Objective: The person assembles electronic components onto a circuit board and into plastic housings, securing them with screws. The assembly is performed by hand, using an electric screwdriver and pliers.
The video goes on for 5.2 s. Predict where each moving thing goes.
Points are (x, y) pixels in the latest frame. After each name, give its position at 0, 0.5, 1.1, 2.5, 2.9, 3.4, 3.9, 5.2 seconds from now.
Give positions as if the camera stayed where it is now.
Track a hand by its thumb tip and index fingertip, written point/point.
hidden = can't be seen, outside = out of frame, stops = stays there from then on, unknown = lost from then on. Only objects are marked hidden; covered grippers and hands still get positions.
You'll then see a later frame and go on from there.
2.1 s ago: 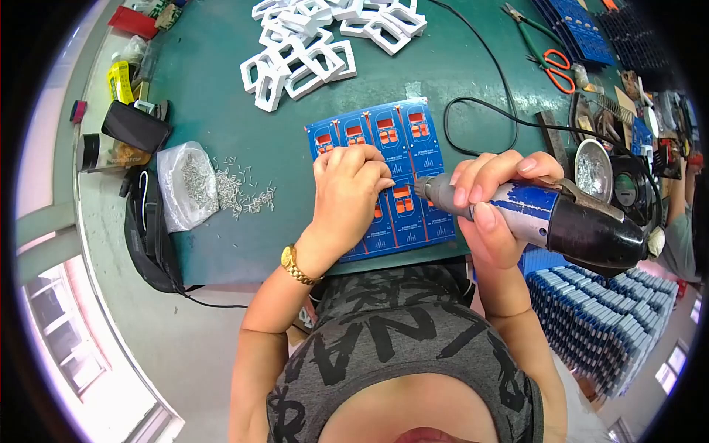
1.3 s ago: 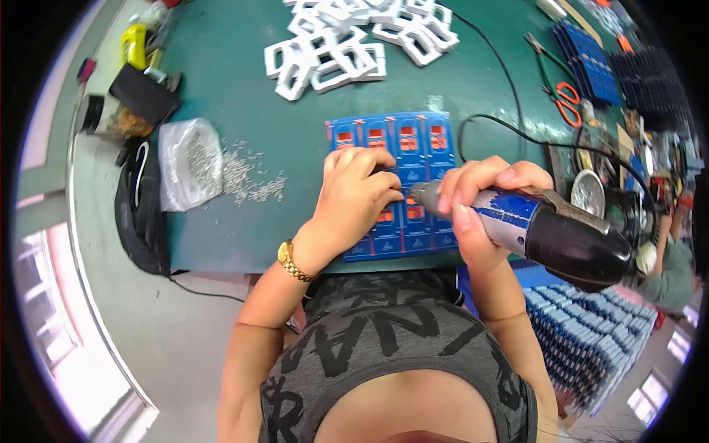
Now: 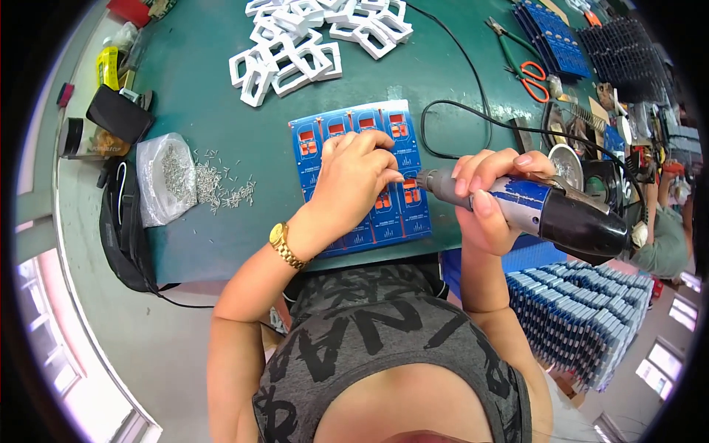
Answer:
electric screwdriver: (526, 206) (529, 208) (513, 197) (534, 210) (530, 213) (532, 204) (509, 193) (546, 214)
left hand: (393, 178)/(387, 169) (389, 179)/(384, 170) (387, 178)/(384, 172) (368, 154)/(364, 147) (398, 174)/(392, 163) (389, 178)/(389, 170) (390, 181)/(392, 169) (415, 168)/(413, 158)
right hand: (468, 194)/(526, 157) (472, 193)/(527, 157) (448, 193)/(504, 148) (475, 197)/(537, 163) (465, 197)/(524, 168) (477, 193)/(530, 159) (434, 178)/(492, 140) (501, 198)/(555, 168)

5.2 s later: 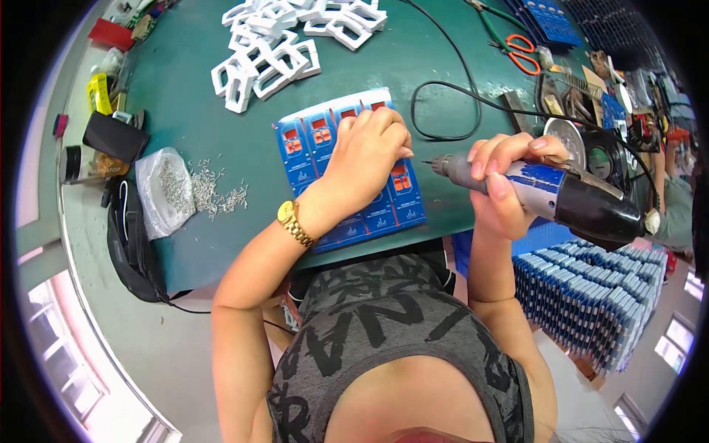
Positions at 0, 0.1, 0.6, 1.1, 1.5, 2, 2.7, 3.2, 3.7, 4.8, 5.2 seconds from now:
electric screwdriver: (541, 189) (539, 195) (541, 192) (537, 192) (518, 155) (493, 133) (541, 218) (545, 227) (538, 248) (494, 230) (523, 220)
left hand: (405, 155)/(401, 145) (406, 156)/(404, 148) (404, 162)/(402, 152) (404, 159)/(402, 154) (343, 150)/(340, 131) (230, 166)/(222, 166) (244, 142)/(239, 139) (417, 193)/(412, 185) (411, 199)/(407, 191) (244, 184)/(236, 181) (291, 169)/(286, 165)
right hand: (489, 176)/(545, 138) (481, 181)/(535, 145) (482, 176)/(538, 143) (479, 181)/(535, 146) (441, 148)/(487, 104) (419, 148)/(453, 94) (486, 204)/(543, 172) (489, 213)/(546, 178) (481, 247)/(538, 208) (418, 225)/(466, 181) (467, 238)/(501, 194)

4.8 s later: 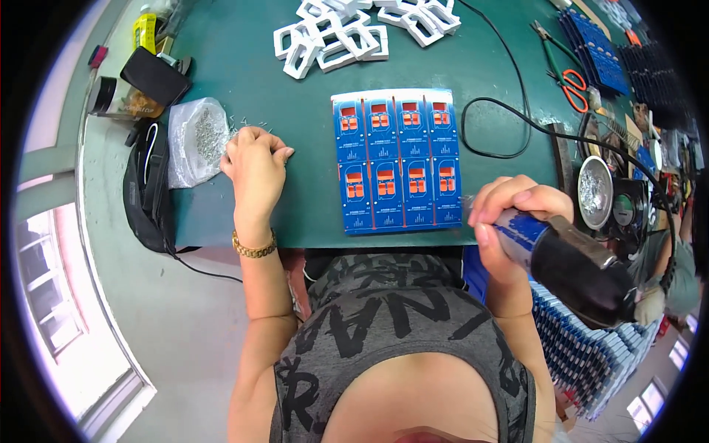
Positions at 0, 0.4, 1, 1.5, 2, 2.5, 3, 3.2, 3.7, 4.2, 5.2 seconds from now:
electric screwdriver: (537, 246) (562, 243) (568, 249) (565, 256) (568, 255) (568, 261) (573, 258) (573, 257) (563, 256) (560, 245) (542, 252)
left hand: (285, 152)/(276, 147) (343, 146)/(340, 141) (442, 201)/(437, 189) (441, 202)/(437, 191) (441, 202)/(436, 189) (432, 186)/(423, 177) (434, 201)/(435, 191) (434, 202)/(436, 192) (428, 203)/(428, 191) (434, 206)/(436, 199) (332, 156)/(328, 142)
right hand: (468, 227)/(523, 196) (509, 249)/(549, 215) (536, 250)/(576, 216) (532, 267)/(571, 223) (533, 260)/(573, 222) (544, 268)/(581, 226) (544, 254)/(581, 220) (546, 254)/(581, 220) (535, 257)/(575, 218) (542, 257)/(571, 212) (483, 235)/(540, 212)

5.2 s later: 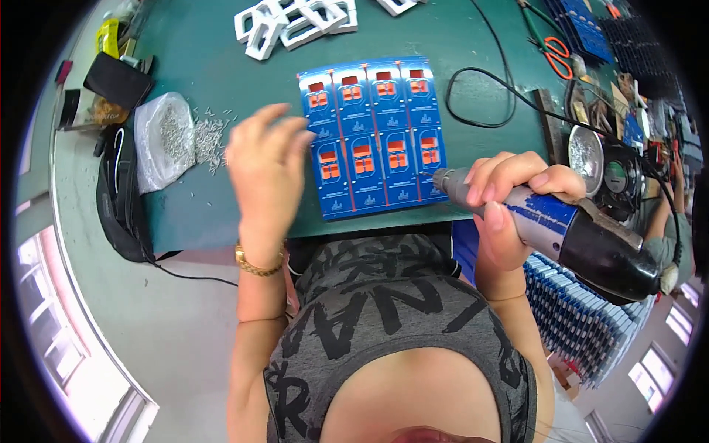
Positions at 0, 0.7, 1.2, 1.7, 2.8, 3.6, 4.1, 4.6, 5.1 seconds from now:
electric screwdriver: (548, 225) (535, 220) (554, 220) (542, 231) (494, 275) (514, 253) (507, 247) (497, 257) (499, 253)
left hand: (303, 137)/(296, 122) (251, 141)/(241, 138) (393, 182)/(383, 174) (392, 183)/(387, 176) (391, 186)/(390, 178) (247, 158)/(239, 153) (245, 150)/(240, 152) stops
right hand: (479, 209)/(543, 180) (483, 221)/(536, 168) (511, 217)/(569, 170) (489, 221)/(554, 180) (432, 268)/(499, 242) (460, 259)/(544, 219) (455, 265)/(537, 213) (446, 281)/(527, 233) (457, 264)/(532, 226)

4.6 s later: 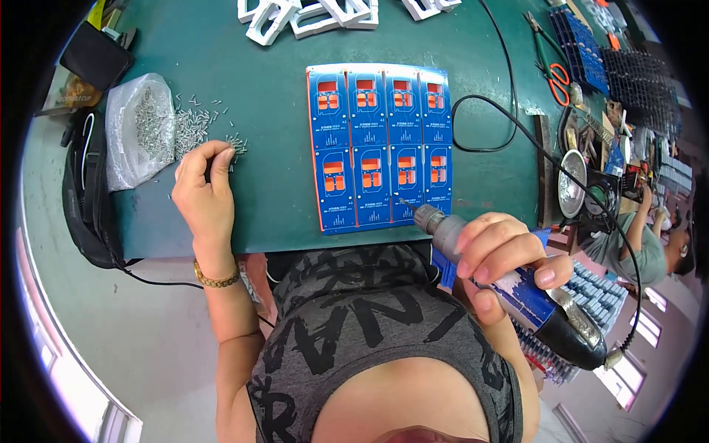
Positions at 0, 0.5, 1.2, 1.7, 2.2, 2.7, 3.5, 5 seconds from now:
electric screwdriver: (518, 292) (517, 287) (518, 288) (509, 296) (492, 291) (544, 212) (528, 251) (533, 223)
right hand: (467, 310)/(549, 276) (475, 293)/(548, 267) (473, 294)/(548, 267) (427, 294)/(519, 261) (411, 273)/(487, 246) (506, 212)/(560, 160) (487, 262)/(546, 213) (461, 219)/(533, 162)

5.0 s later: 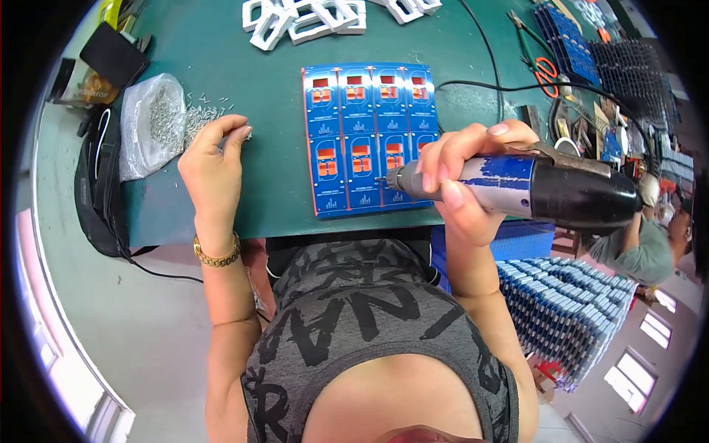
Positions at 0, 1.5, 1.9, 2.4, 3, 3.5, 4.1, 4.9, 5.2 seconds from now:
electric screwdriver: (510, 186) (532, 234) (522, 229) (503, 230) (471, 16) (455, 56) stops
blue circuit board panel: (373, 136) (373, 136) (373, 136) (373, 136) (373, 136) (373, 136) (195, 141) (347, 150) (649, 323)
left hand: (243, 128)/(239, 122) (395, 181)/(398, 174) (396, 185)/(400, 176) (402, 198)/(420, 161) (369, 109)/(352, 52) (368, 114)/(353, 55) (147, 146)/(135, 85) (266, 155)/(303, 81) (307, 162)/(335, 103)
right hand: (435, 184)/(498, 123) (494, 228)/(551, 197) (445, 207)/(521, 174) (420, 210)/(478, 173) (453, 39)/(468, 15) (453, 159)/(454, 141) (418, 122)/(423, 115) (454, 194)/(437, 100) (646, 351)/(650, 334)

